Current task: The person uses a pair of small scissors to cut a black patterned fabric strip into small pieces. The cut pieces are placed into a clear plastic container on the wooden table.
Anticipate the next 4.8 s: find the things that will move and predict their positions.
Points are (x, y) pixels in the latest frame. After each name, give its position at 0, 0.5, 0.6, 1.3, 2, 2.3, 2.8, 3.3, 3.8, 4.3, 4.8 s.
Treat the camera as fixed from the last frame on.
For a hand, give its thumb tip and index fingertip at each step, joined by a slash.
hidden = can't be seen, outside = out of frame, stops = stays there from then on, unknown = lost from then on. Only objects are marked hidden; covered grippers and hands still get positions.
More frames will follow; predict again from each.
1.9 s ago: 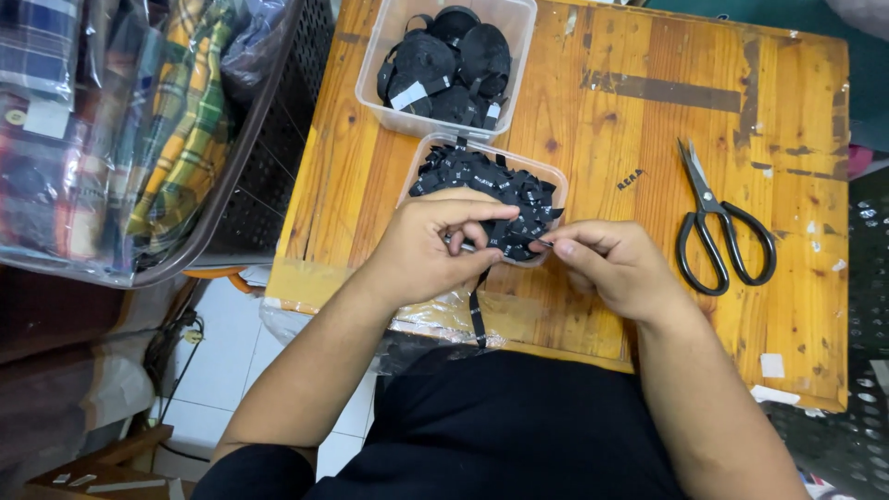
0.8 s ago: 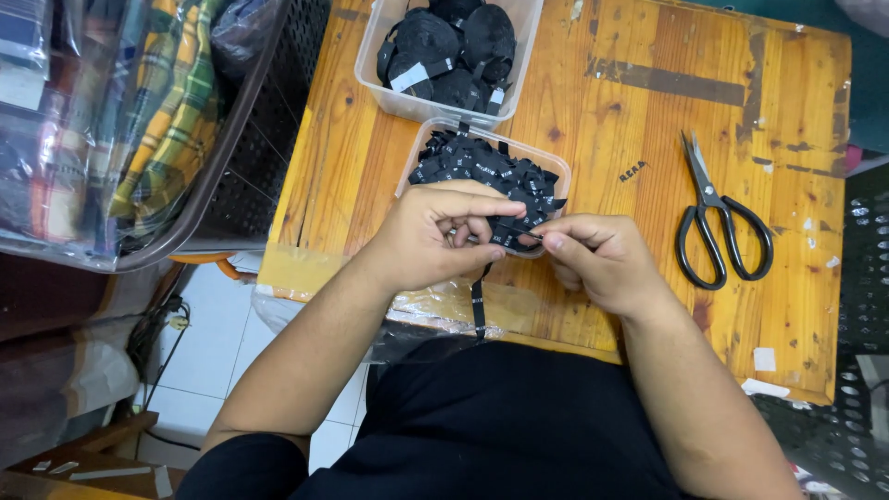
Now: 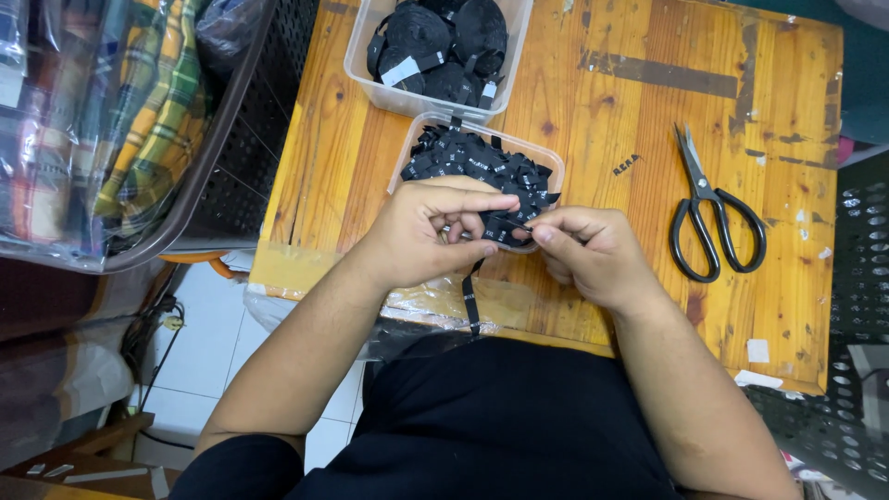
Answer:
small black thread snips: (525, 228) (524, 229) (524, 229) (550, 216) (568, 221) (564, 203) (561, 232) (545, 235) (534, 235) stops
black patterned fabric strip: (468, 287) (469, 287) (469, 287) (472, 284) (494, 286) (483, 281) (485, 277) (482, 281) stops
left hand: (498, 245)/(512, 200) (498, 247)/(513, 203) (498, 247)/(514, 202) (502, 238)/(506, 180) (517, 268)/(516, 245) (506, 256)/(516, 224) (502, 249)/(512, 201) (498, 255)/(516, 206) stops
right hand: (538, 232)/(519, 231) (535, 232)/(518, 231) (535, 233)/(517, 233) (564, 220)/(543, 217) (527, 221)/(532, 215) (566, 215)/(545, 212) (574, 233)/(547, 240) (558, 236)/(532, 244) (547, 236)/(523, 247) stops

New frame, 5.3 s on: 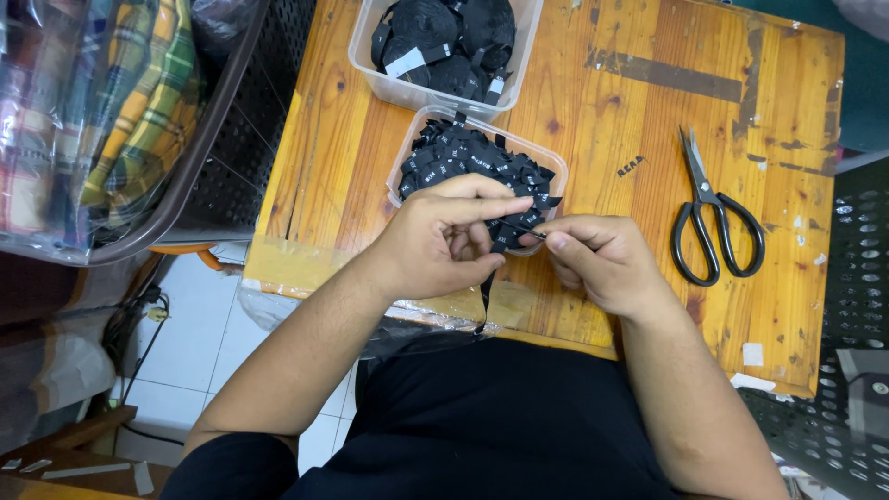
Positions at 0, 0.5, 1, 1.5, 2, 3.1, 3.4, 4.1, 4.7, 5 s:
small black thread snips: (539, 236) (537, 236) (538, 236) (549, 234) (543, 235) (541, 235) (541, 236) (552, 226) (558, 220) (558, 241)
left hand: (505, 255)/(529, 205) (503, 260)/(530, 207) (505, 260)/(530, 207) (501, 254)/(525, 201) (504, 256)/(529, 203) (502, 254)/(529, 203) (503, 255)/(530, 202) (499, 253)/(519, 176) (498, 251)/(510, 149) (498, 251)/(511, 142)
right hand: (553, 239)/(526, 245) (549, 239)/(524, 247) (550, 241)/(524, 246) (562, 234)/(532, 243) (558, 238)/(530, 243) (555, 238)/(530, 244) (555, 239)/(531, 245) (568, 230)/(541, 236) (567, 231)/(543, 223) (552, 233)/(546, 222)

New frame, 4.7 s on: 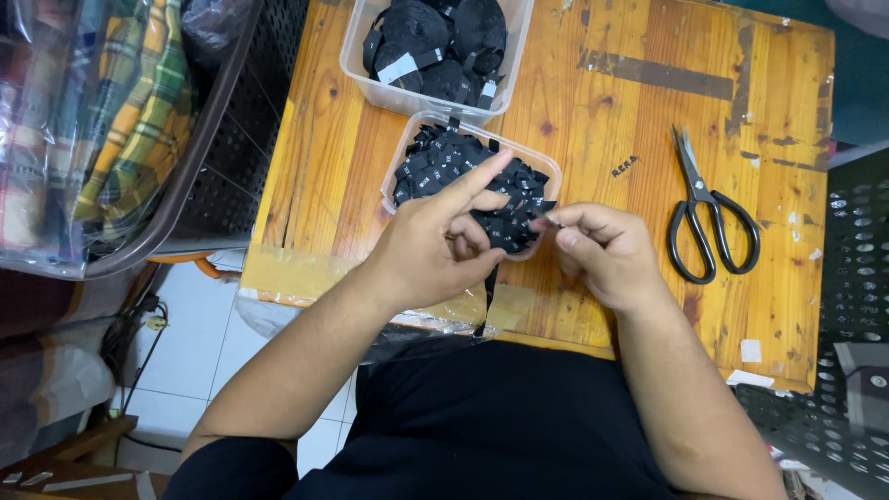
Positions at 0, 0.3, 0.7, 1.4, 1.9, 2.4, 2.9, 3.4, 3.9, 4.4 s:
small black thread snips: (553, 224) (554, 243) (580, 222) (599, 223) (606, 210) (555, 235) (558, 241) (544, 240) stops
left hand: (493, 256)/(502, 154) (494, 256)/(504, 148) (507, 261)/(502, 156) (519, 272)/(516, 240) (516, 266)/(536, 229) (498, 242)/(514, 191) (501, 246)/(515, 201) (501, 252)/(519, 206) stops
right hand: (562, 234)/(538, 226) (547, 236)/(541, 225) (533, 239)/(568, 246) (526, 238)/(581, 246) (550, 228)/(583, 237) (570, 235)/(540, 247) (573, 242)/(549, 244) (560, 244)/(538, 242) (556, 243)/(538, 241) (552, 244)/(533, 242)

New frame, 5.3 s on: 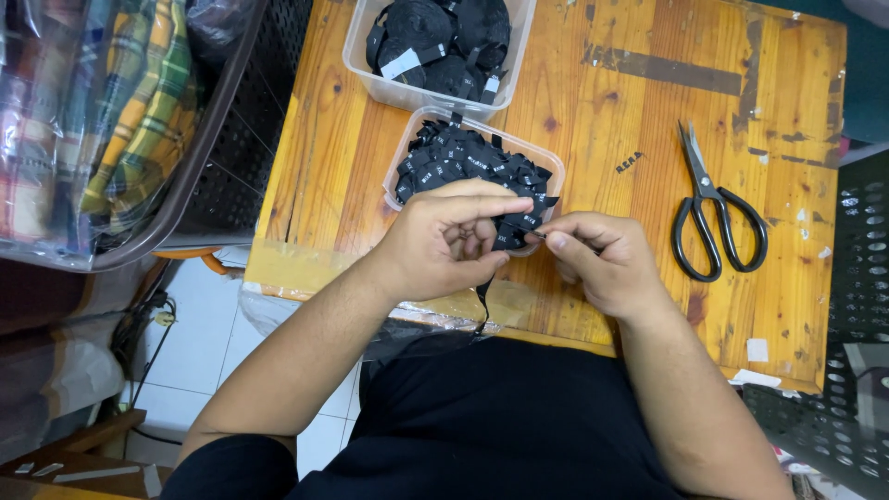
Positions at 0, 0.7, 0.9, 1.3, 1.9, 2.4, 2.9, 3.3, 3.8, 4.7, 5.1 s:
small black thread snips: (539, 235) (542, 237) (541, 237) (539, 237) (539, 237) (551, 238) (545, 238) (543, 238) (560, 228) (611, 222) (637, 196)
black patterned fabric strip: (482, 287) (481, 288) (481, 289) (481, 290) (479, 292) (476, 293) (478, 295) (477, 294) (490, 289) (517, 256) (514, 271)
left hand: (509, 253)/(529, 202) (508, 252)/(529, 201) (509, 256)/(529, 204) (510, 257)/(531, 204) (510, 258)/(533, 204) (507, 254)/(531, 199) (508, 258)/(533, 199) (508, 258)/(533, 199) (507, 246)/(525, 185) (531, 268)/(537, 234) (525, 273)/(529, 252)
right hand: (551, 241)/(534, 239) (550, 241)/(535, 237) (550, 241)/(536, 239) (549, 240)/(534, 239) (548, 241)/(532, 239) (564, 241)/(545, 241) (555, 243)/(540, 243) (551, 246)/(539, 242) (575, 231)/(555, 228) (523, 262)/(585, 256) (539, 233)/(600, 237)

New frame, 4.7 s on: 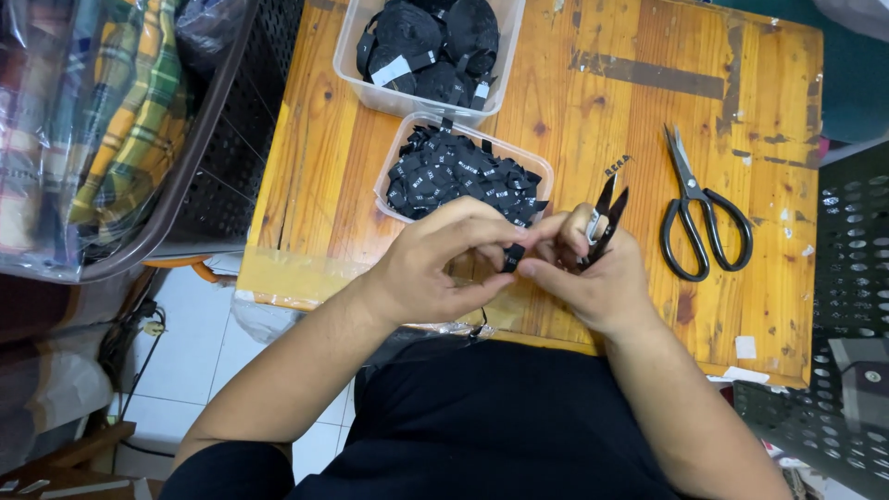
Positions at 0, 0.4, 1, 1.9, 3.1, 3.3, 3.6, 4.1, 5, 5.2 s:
small black thread snips: (601, 225) (626, 199) (601, 198) (538, 253) stops
black patterned fabric strip: (510, 260) (507, 274) (480, 285) (479, 280) (477, 274) (477, 275) (477, 274) (485, 267) stops
left hand: (524, 271)/(529, 238) (518, 277)/(521, 255) (496, 255)/(509, 211) (495, 263)/(514, 201) (496, 271)/(523, 220) (496, 271)/(524, 220) (496, 271)/(524, 219) (498, 273)/(526, 218) (499, 274)/(532, 212) (497, 268)/(525, 197)
right hand: (515, 265)/(576, 258) (531, 236)/(591, 239) (597, 214)/(583, 247) (560, 259)/(528, 263) (547, 261)/(521, 253) stops

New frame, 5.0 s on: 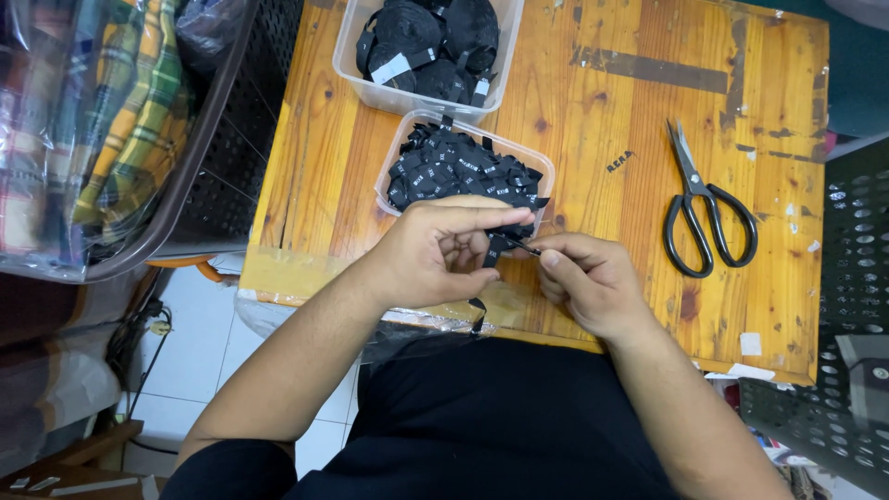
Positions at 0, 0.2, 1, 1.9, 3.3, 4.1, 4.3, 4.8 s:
small black thread snips: (532, 250) (536, 249) (546, 245) (561, 241) (537, 257) (530, 254) stops
black patterned fabric strip: (489, 264) (487, 259) (484, 279) (486, 284) (484, 263) stops
left hand: (499, 271)/(531, 208) (497, 265)/(524, 194) (507, 252)/(508, 208) (501, 259)/(515, 233) (489, 272)/(516, 215) stops
right hand: (546, 257)/(522, 250) (551, 255)/(526, 248) (561, 253)/(539, 243) (577, 251)/(550, 242) (558, 256)/(523, 258) (549, 260)/(518, 260) (548, 260)/(517, 260) (548, 258)/(519, 252)

